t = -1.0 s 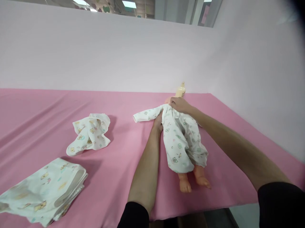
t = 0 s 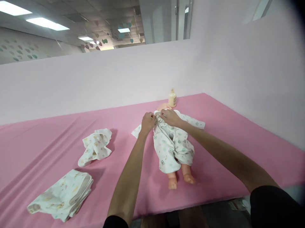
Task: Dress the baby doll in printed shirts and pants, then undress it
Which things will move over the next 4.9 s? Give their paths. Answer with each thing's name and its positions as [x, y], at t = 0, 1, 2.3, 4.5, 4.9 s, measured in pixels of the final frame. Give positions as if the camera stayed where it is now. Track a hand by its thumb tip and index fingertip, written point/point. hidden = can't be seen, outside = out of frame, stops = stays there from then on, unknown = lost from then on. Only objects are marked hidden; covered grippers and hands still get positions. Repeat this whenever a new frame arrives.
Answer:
white shirt with green print: [165, 119] [168, 118] [168, 118] [172, 120] [171, 124]
white pants with green print: [173, 146] [173, 149] [173, 148] [175, 152] [174, 149]
left hand: [156, 114]/[154, 118] [161, 121]/[155, 127] [186, 118]/[186, 121] [186, 134]/[186, 129] [166, 182]/[168, 175]
right hand: [161, 115]/[162, 116] [157, 126]/[157, 128] [183, 125]/[180, 129] [178, 133]/[175, 133] [199, 172]/[194, 167]

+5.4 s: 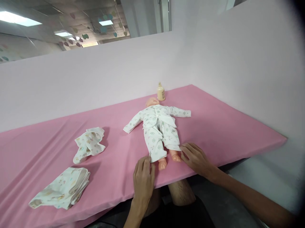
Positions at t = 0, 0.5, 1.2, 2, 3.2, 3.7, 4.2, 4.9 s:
white shirt with green print: [157, 115] [157, 115] [157, 115] [157, 115] [150, 116] stops
white pants with green print: [162, 139] [161, 139] [162, 142] [164, 149] stops
left hand: [150, 164]/[152, 160] [153, 156]/[152, 148] [150, 172]/[153, 165] [151, 134]/[153, 138] [151, 129]/[155, 128] [154, 128]/[155, 129] [153, 129]/[156, 125] [153, 127]/[155, 124]
right hand: [184, 153]/[180, 155] [183, 154]/[174, 150] [186, 160]/[182, 157] [164, 132]/[165, 135] [156, 121]/[156, 120] [158, 121]/[157, 123] [159, 121]/[158, 119] [159, 115]/[158, 118]

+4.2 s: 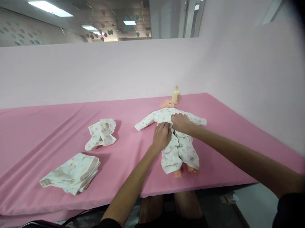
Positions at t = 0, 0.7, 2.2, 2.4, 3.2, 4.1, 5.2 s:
white shirt with green print: [168, 117] [167, 116] [173, 112] [172, 114] stops
white pants with green print: [178, 151] [178, 150] [177, 145] stops
left hand: [169, 130]/[171, 127] [168, 128]/[171, 126] [172, 115]/[171, 113] unknown
right hand: [175, 123]/[174, 121] [176, 117]/[174, 120] [177, 113]/[178, 111] [171, 112]/[173, 113] [174, 111]/[176, 113] [172, 107]/[172, 107] [172, 110]/[176, 108]

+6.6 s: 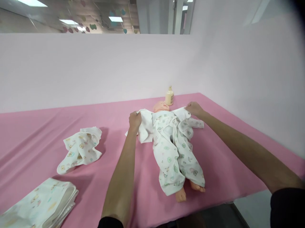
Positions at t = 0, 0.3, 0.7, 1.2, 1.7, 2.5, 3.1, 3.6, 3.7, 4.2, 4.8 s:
white shirt with green print: [148, 125] [144, 128] [144, 129] [145, 130] [144, 132] [143, 132] [142, 134] [141, 135] [142, 135] [143, 135] [144, 134]
left hand: [140, 113]/[141, 116] [135, 118]/[134, 122] [136, 118]/[135, 120] [140, 121]/[137, 123] [140, 122]/[138, 125] [138, 125]/[134, 127] [137, 125]/[134, 127] [135, 124]/[133, 125] [135, 124]/[133, 125] [134, 129]/[131, 129] [134, 130]/[132, 130]
right hand: [186, 109]/[187, 110] [187, 107]/[186, 106] [155, 120]/[157, 120] [153, 115]/[158, 116] [152, 123]/[147, 118] [153, 127]/[148, 116] [155, 121]/[152, 114] [145, 128]/[142, 124] [145, 127]/[142, 124] [144, 124]/[145, 120] [143, 118]/[142, 114]

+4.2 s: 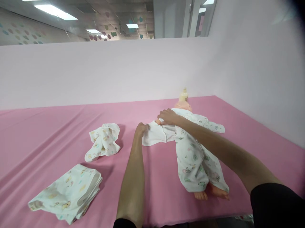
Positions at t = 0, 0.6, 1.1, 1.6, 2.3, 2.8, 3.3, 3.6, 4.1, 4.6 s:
baby doll: [192, 136] [192, 135] [185, 138] [185, 134] [179, 135] [178, 135] [177, 135] [177, 136] [182, 135] [181, 136]
white shirt with green print: [157, 134] [158, 133] [155, 135] [204, 127] [205, 126] [207, 128] stops
left hand: [148, 127]/[146, 127] [149, 128]/[147, 128] [155, 126]/[152, 126] [164, 110]/[161, 110] [198, 119]/[195, 116] [202, 122]/[200, 118] [206, 124]/[205, 120] [206, 123]/[204, 120] [213, 124]/[208, 121] [213, 123]/[207, 118]
right hand: [160, 123]/[160, 120] [159, 117]/[158, 114] [154, 120]/[155, 114] [221, 123]/[225, 128] [243, 121]/[240, 121] [223, 123]/[221, 117] [224, 128]/[220, 129] [230, 126]/[225, 128] [234, 124]/[231, 124] [232, 127]/[228, 126]

